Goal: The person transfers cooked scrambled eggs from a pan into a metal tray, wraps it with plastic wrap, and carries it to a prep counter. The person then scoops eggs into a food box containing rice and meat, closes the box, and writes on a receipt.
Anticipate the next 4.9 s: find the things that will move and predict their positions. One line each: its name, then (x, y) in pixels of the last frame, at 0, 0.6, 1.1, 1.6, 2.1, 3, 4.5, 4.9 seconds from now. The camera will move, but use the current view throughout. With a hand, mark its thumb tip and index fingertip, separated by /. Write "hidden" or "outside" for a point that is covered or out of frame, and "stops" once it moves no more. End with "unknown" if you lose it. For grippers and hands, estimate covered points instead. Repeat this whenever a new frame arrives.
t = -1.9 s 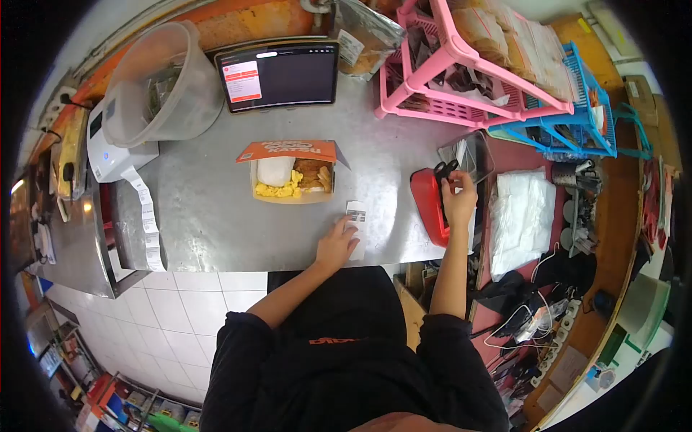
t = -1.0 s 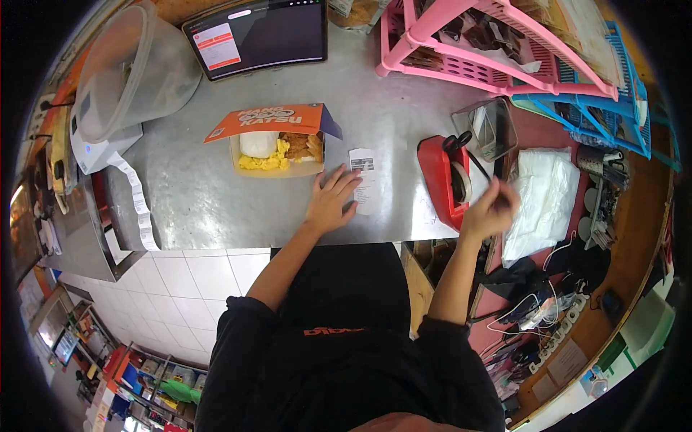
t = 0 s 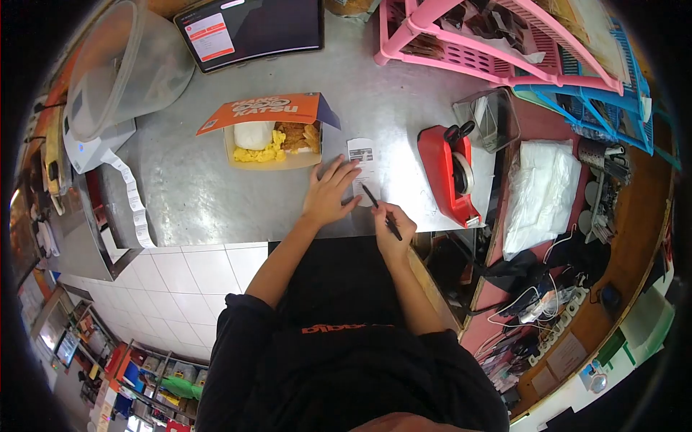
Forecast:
orange food box: (272, 133) (272, 133) (272, 133) (272, 133) (272, 133) (305, 167) stops
white paper receipt: hidden (363, 171) (362, 170) (364, 171) (383, 136) (375, 137) (375, 137) (386, 159)
black pen: (381, 212) (383, 216) (383, 219) (398, 219) (484, 185) hidden hidden hidden
right hand: (380, 208)/(380, 204) (381, 211)/(381, 207) (381, 214)/(382, 212) (399, 213)/(397, 211) (493, 178)/(487, 179) (354, 158)/(350, 139) (338, 202)/(314, 175) (380, 191)/(392, 167)

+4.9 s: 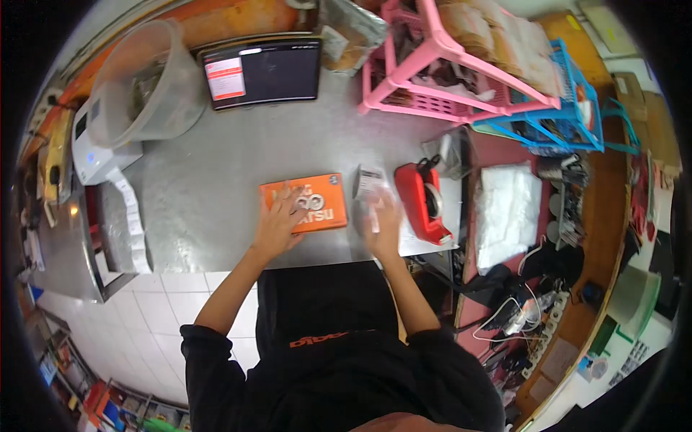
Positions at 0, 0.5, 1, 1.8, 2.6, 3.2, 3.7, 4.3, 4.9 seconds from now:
orange food box: (304, 204) (309, 190) (306, 192) (300, 196) (302, 197) (309, 195) (309, 195) (309, 195) (349, 188)
white paper receipt: (371, 190) (375, 185) (375, 185) (273, 106) (328, 189) (336, 186) (336, 186) (336, 186) (378, 181)
left hand: (302, 235)/(307, 211) (324, 215)/(318, 204) (315, 221)/(323, 200) (283, 106)/(277, 106) (324, 211)/(317, 175) (253, 120)/(232, 95) (267, 170)/(255, 163) (339, 171)/(316, 157) (381, 214)/(381, 191)
right hand: (368, 215)/(376, 194) (443, 256)/(437, 258) (319, 216)/(322, 222) (461, 254)/(462, 249) (314, 181)/(337, 172) (353, 202)/(352, 212) (527, 217)/(526, 214) (519, 209)/(520, 213) (581, 239)/(582, 239)

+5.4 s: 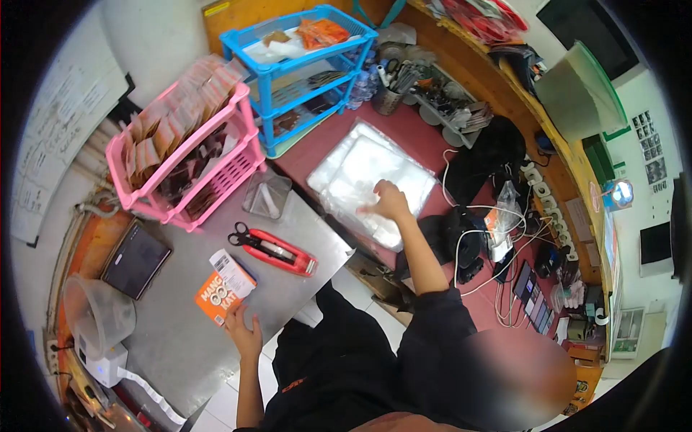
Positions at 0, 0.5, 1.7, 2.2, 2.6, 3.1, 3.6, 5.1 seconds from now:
clear plastic bag: (368, 194) (352, 201) (360, 226) (382, 220) (417, 239) (339, 226) (353, 181) (353, 182)
black cap: (419, 254) (419, 254) (419, 254) (419, 254) (419, 254) (419, 254) (419, 254) (494, 198)
black head strap with camera: (463, 238) (463, 238) (463, 238) (463, 238) (463, 238) (463, 238) (480, 232) (547, 227)
white charging cable: hidden (489, 205) (489, 205) (489, 205) (489, 205) (489, 205) (494, 222) (471, 189)
left hand: (255, 316)/(244, 305) (370, 204)/(370, 203) (383, 201)/(383, 198) (376, 185)/(376, 183) (406, 208)/(399, 191) (346, 164)/(342, 153) (431, 219)/(425, 188) (505, 174)/(508, 167)
right hand: (362, 209)/(378, 194) (376, 203)/(386, 203) (386, 189)/(395, 194) (480, 195)/(470, 206) (524, 204)/(517, 207) (458, 195)/(457, 198) (471, 235)/(474, 233) (525, 236)/(522, 230)

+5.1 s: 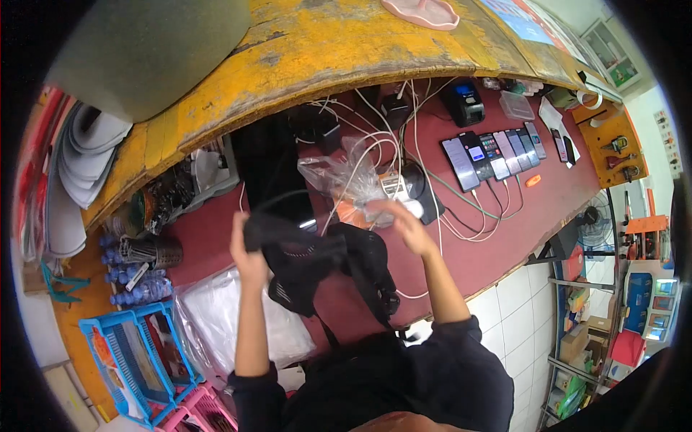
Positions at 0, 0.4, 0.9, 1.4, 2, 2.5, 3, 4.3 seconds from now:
black cap: (292, 254) (287, 202) (326, 233) (272, 188) (306, 281) (301, 318) (309, 297) (308, 304)
black head strap with camera: (370, 270) (370, 270) (370, 270) (351, 278) (366, 288) (366, 288) (362, 289) (355, 282)
bagged orange box with receipt: (368, 198) (376, 198) (372, 195) (367, 202) (372, 203) (372, 213) stops
white charging cable: (344, 194) (344, 194) (344, 194) (344, 194) (344, 194) (344, 194) (344, 194) (286, 203)
left hand: (257, 234)/(250, 213) (252, 165)/(243, 142) (308, 217)/(312, 203) (237, 161)/(233, 137) (281, 278)/(262, 254) (315, 339)/(306, 310) (328, 314)/(333, 293) (293, 191)/(288, 186)
right hand: (382, 227)/(376, 204) (375, 217)/(400, 191) (409, 191)/(412, 174) (374, 291)/(390, 280) (399, 237)/(408, 220) (436, 231)/(458, 208) (361, 274)/(366, 252) (360, 313)/(354, 303)

